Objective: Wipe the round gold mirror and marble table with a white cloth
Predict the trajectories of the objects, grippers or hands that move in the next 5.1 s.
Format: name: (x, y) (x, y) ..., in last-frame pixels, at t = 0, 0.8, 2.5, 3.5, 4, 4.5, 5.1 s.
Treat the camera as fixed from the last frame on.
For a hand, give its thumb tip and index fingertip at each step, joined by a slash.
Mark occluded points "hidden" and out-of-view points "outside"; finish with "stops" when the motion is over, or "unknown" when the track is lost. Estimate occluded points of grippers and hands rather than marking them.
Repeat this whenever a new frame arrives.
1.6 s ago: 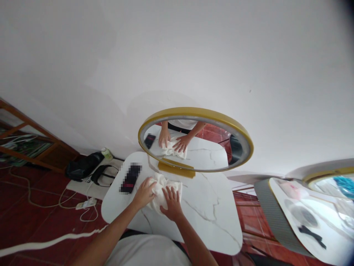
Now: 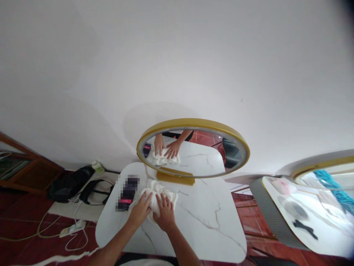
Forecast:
white cloth: (155, 199) (177, 227) (184, 218) (210, 238) (210, 219) (211, 189) (219, 188)
left hand: (147, 208)/(152, 194) (171, 242)/(171, 219) (179, 229)/(178, 211) (203, 254)/(203, 226) (204, 230)/(204, 209) (204, 193)/(206, 183) (214, 196)/(215, 186)
right hand: (154, 215)/(158, 196) (181, 254)/(180, 227) (189, 236)/(187, 214) (213, 258)/(210, 231) (218, 236)/(214, 213) (216, 197)/(214, 182) (225, 198)/(222, 184)

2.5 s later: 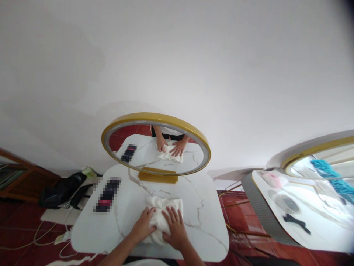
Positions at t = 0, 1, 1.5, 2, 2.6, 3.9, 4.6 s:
white cloth: (160, 217) (186, 237) (189, 217) (193, 186) (202, 185) (202, 196) (201, 186)
left hand: (154, 228)/(156, 210) (176, 253)/(181, 225) (182, 228)/(184, 207) (186, 191)/(188, 181) (195, 193)/(197, 183) (196, 203)/(198, 190) (195, 193)/(197, 181)
right hand: (164, 235)/(164, 212) (189, 258)/(187, 229) (195, 234)/(193, 210) (197, 194)/(196, 179) (207, 195)/(205, 180) (208, 207)/(205, 189) (206, 195)/(204, 180)

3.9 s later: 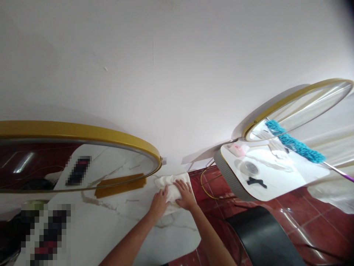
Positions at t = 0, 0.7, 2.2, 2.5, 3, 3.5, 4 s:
white cloth: (172, 191) (171, 180) (172, 190) (172, 179) (173, 193) (181, 227) (176, 201)
left hand: (167, 201)/(168, 186) (165, 190)/(166, 177) (167, 202)/(171, 187) (167, 188)/(169, 176) (168, 199)/(171, 186) (178, 248)/(179, 222) (170, 214)/(173, 197)
right hand: (179, 201)/(175, 183) (176, 189)/(173, 173) (172, 199)/(175, 183) (171, 186)/(173, 173) (173, 199)/(175, 184) (180, 244)/(182, 220) unknown

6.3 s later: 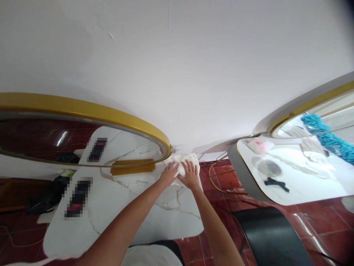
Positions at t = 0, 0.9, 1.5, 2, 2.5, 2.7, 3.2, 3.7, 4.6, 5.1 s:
white cloth: (181, 168) (186, 213) (171, 204) (169, 171) (170, 171) (169, 186) (172, 206) (170, 173) (168, 194) (167, 211)
left hand: (174, 177)/(179, 165) (175, 235)/(183, 212) (160, 220)/(168, 201) (165, 179)/(170, 167) (163, 181)/(166, 167) (161, 199)/(165, 183) (162, 228)/(167, 204) (165, 181)/(168, 168) (160, 206)/(164, 191) (160, 228)/(164, 207)
right hand: (180, 174)/(183, 162) (183, 229)/(187, 208) (169, 218)/(172, 198) (168, 178)/(173, 165) (168, 179)/(172, 166) (168, 197)/(171, 181) (170, 222)/(173, 201) (168, 180)/(173, 167) (167, 205)/(171, 188) (165, 226)/(170, 206)

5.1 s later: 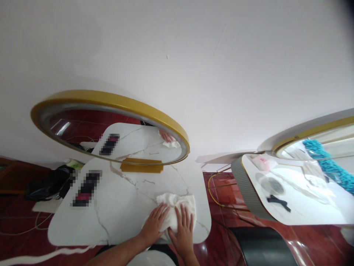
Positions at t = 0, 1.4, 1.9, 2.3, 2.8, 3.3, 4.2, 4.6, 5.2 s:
white cloth: (173, 214) (144, 190) (137, 220) (140, 205) (141, 189) (135, 210) (124, 192) (124, 188) (116, 223)
left hand: (165, 229)/(169, 209) (132, 200)/(141, 186) (127, 236)/(134, 214) (131, 218)/(137, 201) (138, 205)/(144, 184) (129, 231)/(137, 203) (116, 209)/(125, 187) (118, 206)/(125, 184) (109, 242)/(119, 214)
right hand: (170, 228)/(176, 208) (142, 202)/(147, 186) (140, 242)/(142, 217) (140, 219)/(143, 200) (141, 202)/(145, 184) (134, 229)/(137, 205) (120, 210)/(126, 187) (122, 205)/(127, 184) (114, 245)/(119, 216)

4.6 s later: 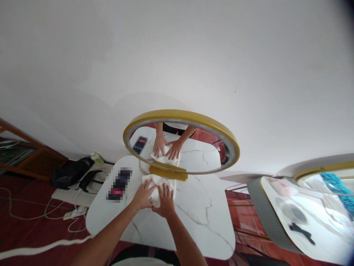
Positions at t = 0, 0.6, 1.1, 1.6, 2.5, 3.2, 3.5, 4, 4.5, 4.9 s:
white cloth: (156, 190) (150, 223) (153, 209) (156, 189) (155, 198) (144, 218) (144, 200) (143, 181) (145, 184) (150, 199)
left hand: (150, 206)/(156, 186) (143, 240)/(151, 214) (146, 228)/(153, 204) (151, 207)/(156, 186) (149, 214)/(154, 192) (141, 224)/(137, 206) (139, 202)/(138, 187) (140, 182)/(142, 170) (141, 184)/(142, 172) (143, 206)/(145, 188)
right hand: (155, 206)/(160, 186) (151, 243)/(155, 216) (151, 229)/(157, 205) (154, 205)/(160, 186) (153, 214)/(159, 193) (147, 236)/(150, 208) (146, 223)/(151, 196) (142, 204)/(151, 181) (146, 205)/(151, 183) (155, 216)/(156, 199)

